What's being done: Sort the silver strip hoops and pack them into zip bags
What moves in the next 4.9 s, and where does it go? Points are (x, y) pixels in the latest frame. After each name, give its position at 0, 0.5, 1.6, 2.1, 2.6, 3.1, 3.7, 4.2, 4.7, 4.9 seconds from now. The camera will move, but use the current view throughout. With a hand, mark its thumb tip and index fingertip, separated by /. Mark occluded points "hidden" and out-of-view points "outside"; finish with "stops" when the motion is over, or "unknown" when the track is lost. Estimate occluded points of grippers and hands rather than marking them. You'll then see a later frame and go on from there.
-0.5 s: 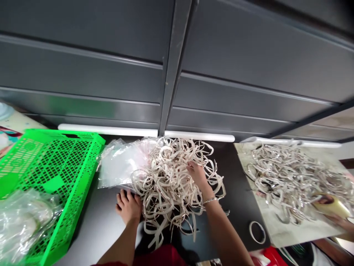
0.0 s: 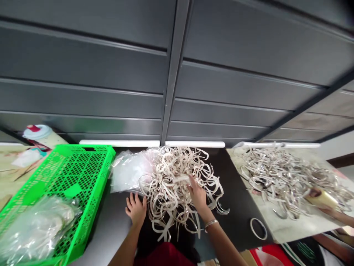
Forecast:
bunch of silver strip hoops: (181, 180) (177, 204) (157, 227) (147, 231) (157, 228) (161, 262) (130, 245) (132, 241) stops
left hand: (143, 197)/(138, 192) (130, 223)/(134, 222) (163, 221)/(165, 219) (150, 235)/(155, 230) (155, 242)/(167, 238) outside (138, 249)/(140, 253) (138, 245)/(140, 250) stops
right hand: (189, 184)/(190, 176) (180, 203)/(176, 204) (167, 236)/(162, 237) (173, 220)/(173, 224) (189, 233)/(182, 241) (168, 260)/outside (167, 242)/(164, 238) (196, 200)/(190, 205) (200, 204)/(199, 203) (178, 222)/(177, 218)

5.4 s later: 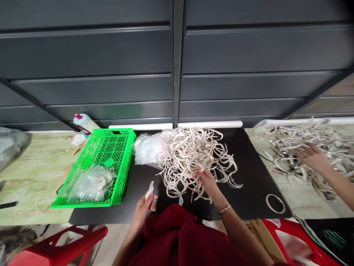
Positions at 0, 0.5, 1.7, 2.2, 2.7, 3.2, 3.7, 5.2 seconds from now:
bunch of silver strip hoops: (149, 191) (150, 191) (158, 182) (153, 187) (140, 180) (154, 185) (164, 188) (148, 182)
left hand: (154, 192)/(157, 198) (154, 192)/(157, 198) (162, 184)/(164, 190) (157, 187)/(160, 194) (144, 180)/(147, 188) (159, 185)/(161, 191) (163, 177)/(165, 179) (152, 183)/(158, 189)
right hand: (198, 170)/(192, 171) (186, 169)/(185, 164) (195, 158)/(193, 151) (179, 139)/(179, 136) (194, 147)/(192, 145) (199, 180)/(196, 172) (179, 198)/(168, 188) (189, 145)/(189, 144)

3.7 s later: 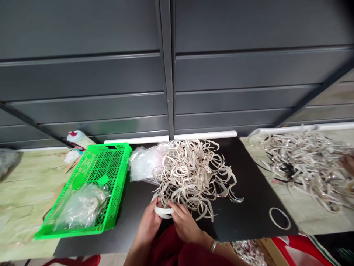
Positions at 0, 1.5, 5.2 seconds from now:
bunch of silver strip hoops: (161, 210) (143, 204) hidden
left hand: (159, 198)/(161, 199) (148, 206)/(154, 212) unknown
right hand: (177, 220)/(166, 210) (186, 158)/(186, 158) (198, 149)/(199, 149)

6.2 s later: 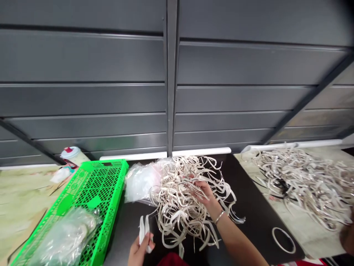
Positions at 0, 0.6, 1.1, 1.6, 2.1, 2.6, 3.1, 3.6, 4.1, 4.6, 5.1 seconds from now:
bunch of silver strip hoops: (144, 230) (142, 235) (142, 235) (148, 230) (139, 236) (143, 235) (135, 234) (152, 233) (161, 237) (163, 231) (149, 230)
single silver strip hoop: hidden hidden hidden (185, 201) (178, 220) (176, 215) (164, 224) hidden hidden hidden hidden
left hand: (150, 232)/(153, 241) (148, 237)/(151, 246) (148, 238)/(151, 247) (150, 237)/(157, 242) (139, 240)/(148, 239) (145, 242)/(155, 236) (135, 233)/(144, 227) (158, 244)/(163, 243) (169, 251)/(170, 255) (172, 248)/(172, 246) (154, 249)/(157, 239)
right hand: (193, 185)/(190, 180) (188, 192)/(186, 183) unknown

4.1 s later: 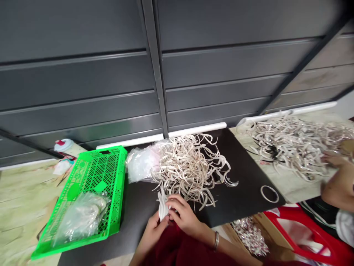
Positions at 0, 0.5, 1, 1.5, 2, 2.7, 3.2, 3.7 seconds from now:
bunch of silver strip hoops: (163, 205) (164, 201) (151, 201) (158, 205) (171, 202) (169, 206) (171, 203) (173, 205)
left hand: (170, 214)/(171, 217) (172, 212)/(173, 210) (157, 214)/(159, 207) (164, 220)/(166, 199) (176, 220)/(180, 202) (169, 215)/(173, 198) (173, 216)/(174, 200) (165, 211)/(170, 200)
right hand: (172, 211)/(164, 208) (172, 203)/(170, 194) (158, 203)/(158, 203) (163, 211)/(160, 212) (169, 213)/(164, 215) (182, 191)/(170, 199) (166, 211)/(164, 207) (177, 198)/(175, 200)

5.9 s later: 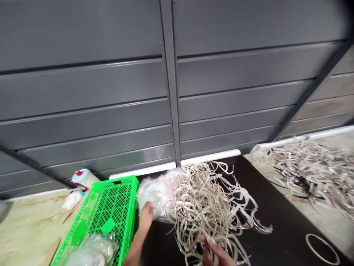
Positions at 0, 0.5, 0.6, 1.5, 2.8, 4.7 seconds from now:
bunch of silver strip hoops: (211, 248) (201, 265) outside (199, 261) (198, 257) hidden
clear zip bag: (154, 196) (179, 256) (181, 260) outside outside (201, 258)
left hand: (152, 204)/(156, 207) outside/(188, 265) outside outside (178, 257)/(184, 247) outside
right hand: (210, 243)/(200, 243) (190, 249)/(188, 251) (189, 258)/(188, 261) outside outside unknown

